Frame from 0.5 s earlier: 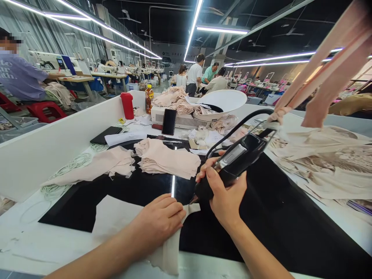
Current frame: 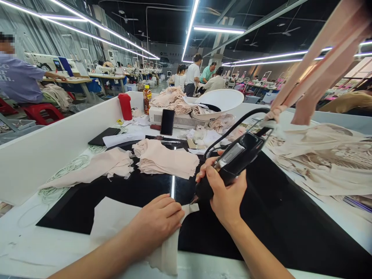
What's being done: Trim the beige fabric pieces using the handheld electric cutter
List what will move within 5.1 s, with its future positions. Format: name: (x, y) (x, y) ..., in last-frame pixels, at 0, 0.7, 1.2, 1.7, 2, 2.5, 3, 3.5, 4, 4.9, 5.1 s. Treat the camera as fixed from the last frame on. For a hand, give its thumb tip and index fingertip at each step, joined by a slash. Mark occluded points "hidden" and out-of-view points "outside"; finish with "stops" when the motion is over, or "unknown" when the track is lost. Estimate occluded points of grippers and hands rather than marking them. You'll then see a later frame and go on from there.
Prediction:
black handheld electric cutter: (232, 163) (241, 168) (243, 169) (246, 172) (262, 186) (273, 199) (273, 197) (247, 182) (234, 177) (235, 186) (239, 188)
beige fabric piece: (139, 230) (139, 232) (138, 233) (139, 233) (139, 228) (139, 226) (140, 226) (139, 226) (139, 226) (143, 222) (143, 221)
left hand: (183, 219)/(186, 217) (182, 219)/(188, 220) (181, 220)/(188, 221) (171, 221)/(181, 214) (160, 228)/(177, 221) (182, 248)/(184, 225) (188, 259)/(189, 225) (187, 258)/(189, 225) (188, 255)/(188, 225) (171, 242)/(178, 225) (174, 241)/(178, 229)
right hand: (205, 165)/(218, 162) (211, 171)/(226, 162) (211, 173)/(227, 163) (212, 177)/(229, 169) (218, 187)/(241, 176) (221, 195)/(248, 187) (223, 193)/(249, 183) (208, 183)/(227, 174) (200, 178)/(219, 167) (194, 190)/(218, 179) (196, 194)/(219, 183)

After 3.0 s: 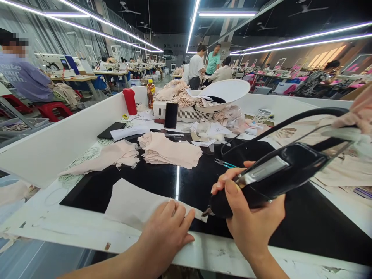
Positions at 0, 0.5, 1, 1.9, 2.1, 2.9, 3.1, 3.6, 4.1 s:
black handheld electric cutter: (269, 178) (244, 166) (233, 163) (233, 169) (236, 171) (237, 170) (233, 166) (221, 163) (240, 159)
beige fabric piece: (146, 210) (146, 210) (146, 210) (149, 205) (149, 205) (149, 205) (150, 205) (149, 204) (152, 204)
left hand: (190, 239)/(192, 211) (190, 238)/(191, 210) (191, 235)/(191, 210) (175, 222)/(181, 209) (177, 222)/(181, 213) (180, 243)/(183, 219) (179, 243)/(182, 219) (175, 240)/(182, 220) (155, 216)/(172, 210)
right hand: (222, 177)/(247, 168) (208, 169)/(226, 161) (200, 164)/(218, 155) (194, 174)/(217, 164) (196, 178)/(218, 168) (197, 175)/(217, 171) (192, 174)/(215, 162) (185, 171)/(205, 158) (197, 166)/(217, 155)

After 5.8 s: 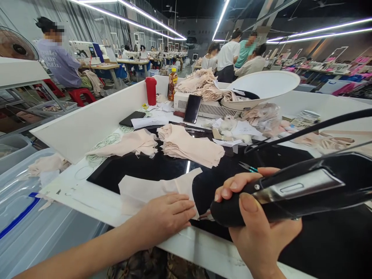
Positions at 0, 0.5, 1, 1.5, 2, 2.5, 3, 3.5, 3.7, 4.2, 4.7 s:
black handheld electric cutter: (299, 192) (297, 189) (287, 172) (289, 176) (292, 179) (300, 187) (299, 180) (293, 175) (293, 176) (298, 176) (292, 178)
beige fabric piece: (161, 193) (161, 192) (160, 193) (161, 199) (164, 199) (165, 198) (166, 199) (166, 200) (166, 202) (184, 220) (188, 225)
left hand: (193, 224)/(197, 214) (191, 233)/(198, 212) (190, 238)/(198, 214) (198, 258)/(201, 217) (189, 222)/(193, 215) (194, 225)/(199, 214) (194, 231)/(200, 216) (195, 235)/(201, 214) (200, 244)/(202, 215) (200, 226)/(202, 217) (195, 221)/(201, 213)
right hand: (236, 187)/(258, 172) (241, 181)/(266, 168) (232, 170)/(257, 160) (230, 172)/(255, 163) (231, 178)/(258, 167) (238, 182)/(263, 169) (242, 173)/(269, 164) (232, 170)/(258, 162) (233, 173)/(258, 162) (241, 178)/(261, 163) (234, 177)/(259, 166)

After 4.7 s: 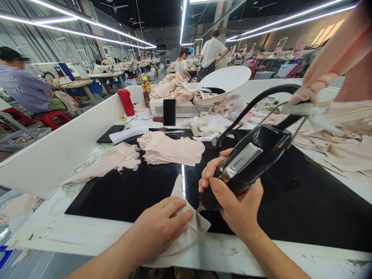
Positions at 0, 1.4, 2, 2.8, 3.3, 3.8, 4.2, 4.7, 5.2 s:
black handheld electric cutter: (247, 164) (232, 158) (238, 160) (237, 157) (226, 153) (218, 151) (214, 149) (213, 143) (225, 144)
beige fabric piece: (181, 231) (183, 229) (191, 236) (192, 236) (192, 235) (192, 236) (192, 236) (191, 232) (188, 231)
left hand: (187, 225)/(192, 215) (203, 245)/(199, 219) (180, 209)/(187, 206) (185, 222)/(191, 211) (184, 222)/(191, 211) (185, 222)/(191, 210) (181, 221)/(191, 210) (180, 220)/(190, 208) (175, 217)/(187, 207)
right hand: (204, 175)/(223, 159) (200, 166)/(216, 152) (204, 171)/(220, 154) (203, 166)/(220, 152) (196, 162)/(214, 149) (191, 159)/(208, 148) (187, 156)/(203, 146) (184, 153)/(199, 145) (190, 153)/(207, 147)

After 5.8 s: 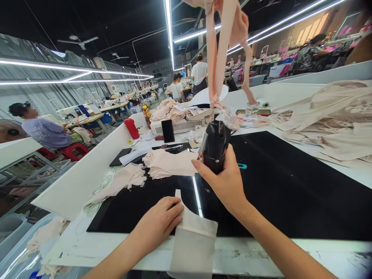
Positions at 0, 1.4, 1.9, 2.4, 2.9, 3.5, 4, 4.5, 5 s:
black handheld electric cutter: (214, 147) (198, 150) (219, 144) stops
beige fabric piece: (193, 240) (195, 232) (193, 232) (167, 213) (167, 209) (174, 160) (171, 163) stops
beige fabric piece: hidden hidden hidden hidden hidden (119, 185) (127, 181) (118, 180) (142, 222)
left hand: (177, 216)/(185, 211) (178, 206)/(185, 203) (180, 206)/(188, 214) unknown
right hand: (192, 160)/(207, 153) (180, 160)/(191, 150) (190, 179)/(185, 184) (160, 191)/(170, 194) (157, 196)/(162, 189) (186, 153)/(188, 150) (189, 162)/(188, 159) (166, 180)/(169, 178) (150, 207)/(160, 212)

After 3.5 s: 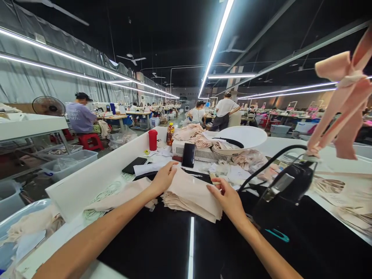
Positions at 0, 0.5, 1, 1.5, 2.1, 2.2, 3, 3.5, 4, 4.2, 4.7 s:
black handheld electric cutter: (285, 192) (285, 192) (285, 192) (285, 192) (285, 192) (285, 192) (285, 192) (275, 204) (242, 199) (234, 197) (234, 197)
beige fabric piece: (127, 195) (136, 193) (133, 192) (155, 270) outside outside outside outside outside stops
left hand: (175, 170)/(178, 165) (142, 179)/(140, 175) (138, 180)/(139, 184) (167, 232)/(162, 240) (181, 245)/(176, 259) (181, 243)/(172, 254) (209, 268)/(211, 261) outside/(225, 273) outside/(220, 268) outside/(220, 269) outside/(220, 270)
right hand: (208, 186)/(209, 182) (209, 199)/(206, 194) (184, 215)/(184, 211) (169, 252)/(172, 259) outside/(180, 266) outside outside (252, 222)/(268, 192) (227, 199)/(243, 187) (223, 200)/(239, 187) (222, 200)/(239, 189)

